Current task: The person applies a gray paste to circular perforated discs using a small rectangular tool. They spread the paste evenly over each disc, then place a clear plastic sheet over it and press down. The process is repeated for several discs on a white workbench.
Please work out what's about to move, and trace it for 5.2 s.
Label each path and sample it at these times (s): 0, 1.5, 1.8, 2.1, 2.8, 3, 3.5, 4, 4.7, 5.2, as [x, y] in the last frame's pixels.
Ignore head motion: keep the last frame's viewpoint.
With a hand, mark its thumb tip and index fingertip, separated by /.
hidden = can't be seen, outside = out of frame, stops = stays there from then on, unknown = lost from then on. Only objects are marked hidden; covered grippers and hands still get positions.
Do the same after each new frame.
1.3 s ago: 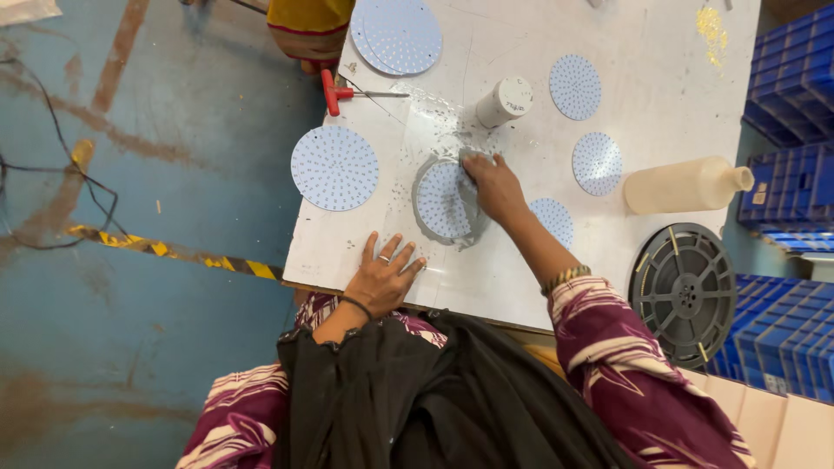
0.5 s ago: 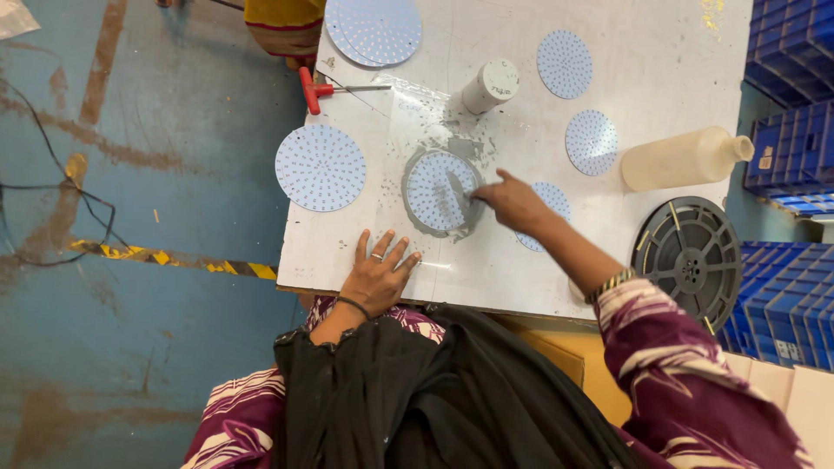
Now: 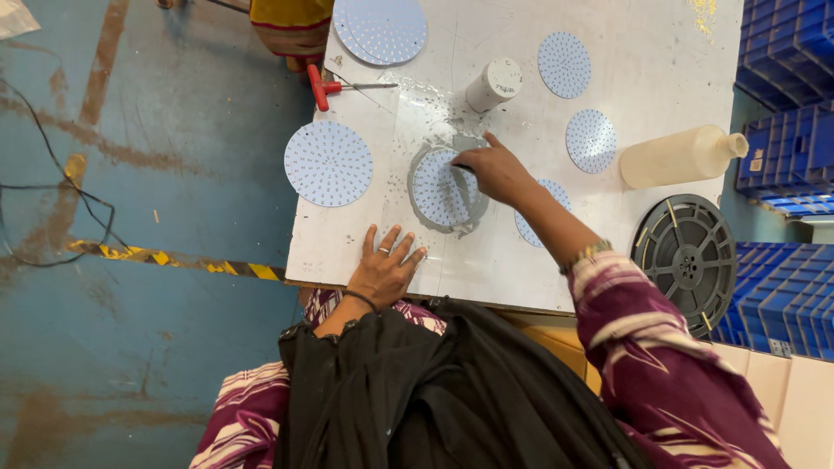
small dark rectangular scraper: [461, 165] [473, 122] stops
clear plastic stencil sheet: [446, 184] [437, 169] [421, 156] [414, 155] [447, 167] [453, 164] [448, 177] [454, 187] [445, 177] [434, 193]
pale blue perforated disc: [446, 188] [446, 188] [446, 188] [446, 188] [434, 212] [439, 209] [417, 283] [405, 287] [581, 181] [507, 23]
left hand: [411, 264]/[421, 249] [400, 257]/[409, 238] [393, 235]/[400, 220] [390, 222]/[398, 211] [428, 190]/[436, 174] [430, 194]/[438, 177] [416, 230]/[426, 217] [412, 241]/[422, 230] [406, 251]/[415, 239] [402, 267]/[405, 259]
right hand: [483, 171]/[456, 168] [513, 148]/[538, 121] [518, 270]/[523, 249] [484, 276]/[480, 265] [448, 179]/[448, 170] [430, 168]/[431, 159] [456, 281]/[459, 265] [420, 321]/[407, 308] [579, 222]/[576, 214] [524, 43]/[520, 39]

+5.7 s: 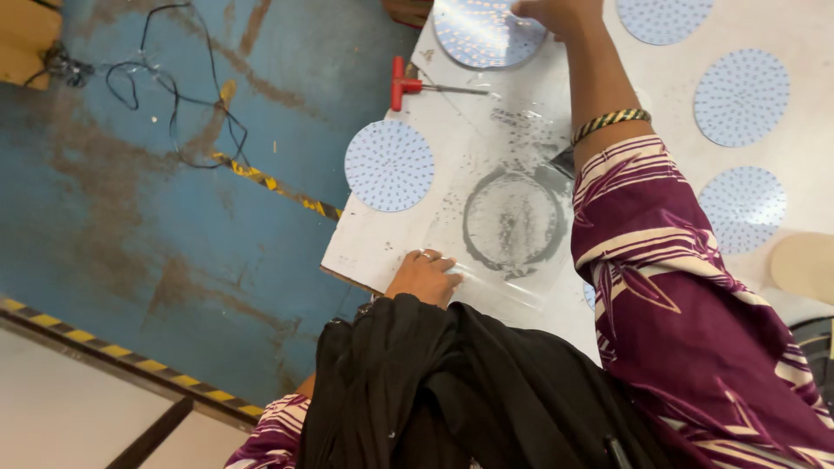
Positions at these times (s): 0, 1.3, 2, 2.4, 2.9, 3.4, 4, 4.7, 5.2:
clear plastic stencil sheet: [512, 215] [533, 219] [527, 209] [517, 217] [517, 219] [514, 223] stops
pale blue perforated disc: hidden [522, 300] [508, 240] [504, 241] [511, 233] [508, 232] [510, 225] stops
left hand: [451, 290]/[459, 280] [483, 256]/[476, 254] [464, 275]/[473, 266] [439, 289]/[466, 274] [437, 290]/[461, 278] stops

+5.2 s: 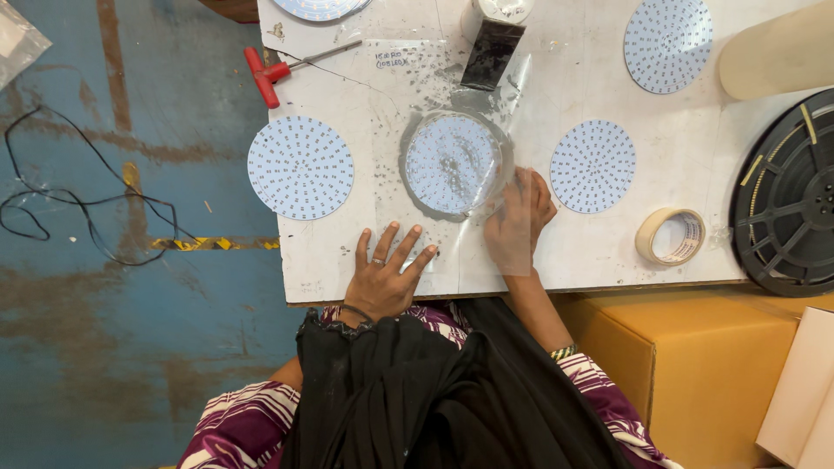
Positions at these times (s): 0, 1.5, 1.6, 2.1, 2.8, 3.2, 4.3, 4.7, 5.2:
right hand: [500, 211]/[503, 180] [483, 200]/[496, 176] stops

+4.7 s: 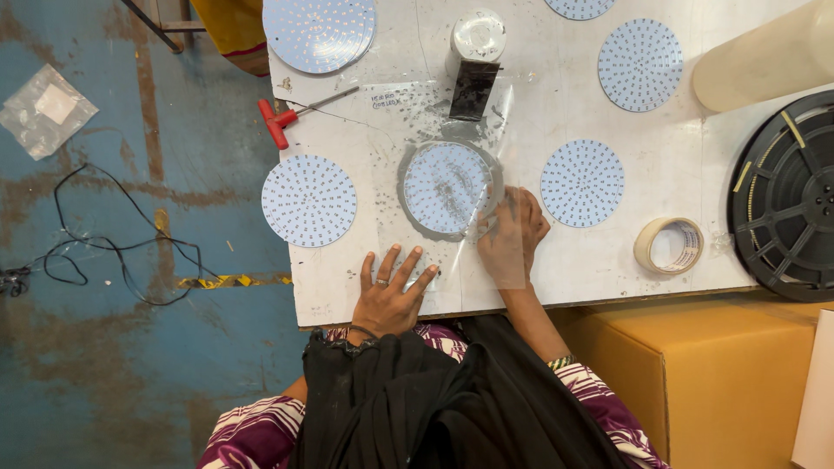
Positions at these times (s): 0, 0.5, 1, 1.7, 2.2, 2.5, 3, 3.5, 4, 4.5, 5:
right hand: [482, 220]/[495, 187] [483, 221]/[494, 186] [485, 221]/[494, 193] [484, 221]/[494, 188] [484, 222]/[494, 191] [484, 220]/[496, 191] [483, 220]/[495, 192] [484, 219]/[494, 191] [486, 220]/[497, 191] [487, 218]/[498, 187] [504, 215]/[507, 185]

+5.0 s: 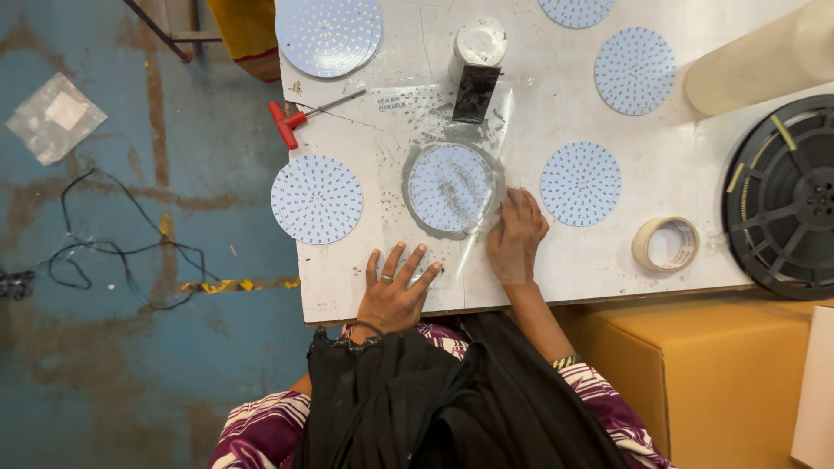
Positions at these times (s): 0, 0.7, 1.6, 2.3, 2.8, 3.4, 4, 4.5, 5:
small dark rectangular scraper: [476, 94] [476, 94] [487, 91] [520, 97] [492, 94] [438, 113] [412, 198] [442, 165] [434, 154]
clear plastic stencil sheet: [452, 185] [456, 181] [466, 180] [461, 178] [460, 174] [462, 169] stops
left hand: [424, 288]/[437, 266] [435, 279]/[449, 252] [444, 281]/[456, 260] [445, 275]/[455, 256] [447, 275]/[459, 251] [453, 269]/[463, 246] [447, 268]/[459, 244] stops
right hand: [501, 222]/[504, 193] [551, 236]/[560, 208] [522, 84]/[581, 28] [542, 77]/[540, 64] [519, 68]/[517, 47] [473, 85]/[470, 79] [455, 179]/[434, 180] [482, 162]/[453, 156] [477, 143]/[449, 139]

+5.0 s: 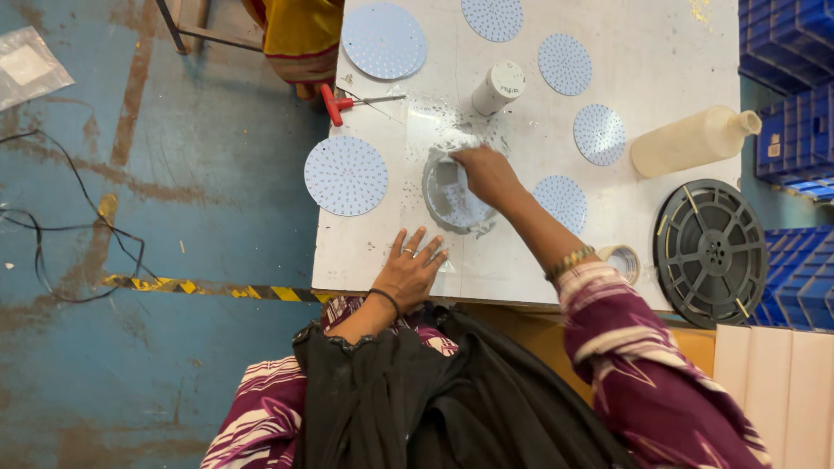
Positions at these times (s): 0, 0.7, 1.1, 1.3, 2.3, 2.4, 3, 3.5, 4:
small dark rectangular scraper: [448, 169] [451, 163] [453, 166] [454, 171] [459, 224] [457, 232] [462, 170] [481, 222] [456, 166]
right hand: [470, 175]/[447, 168] [472, 174]/[450, 167] [481, 176]/[455, 165] [474, 189]/[450, 182] [480, 226]/[450, 217] [483, 232]/[455, 227] [488, 177]/[469, 174] [499, 232]/[480, 220] [486, 168]/[456, 165]

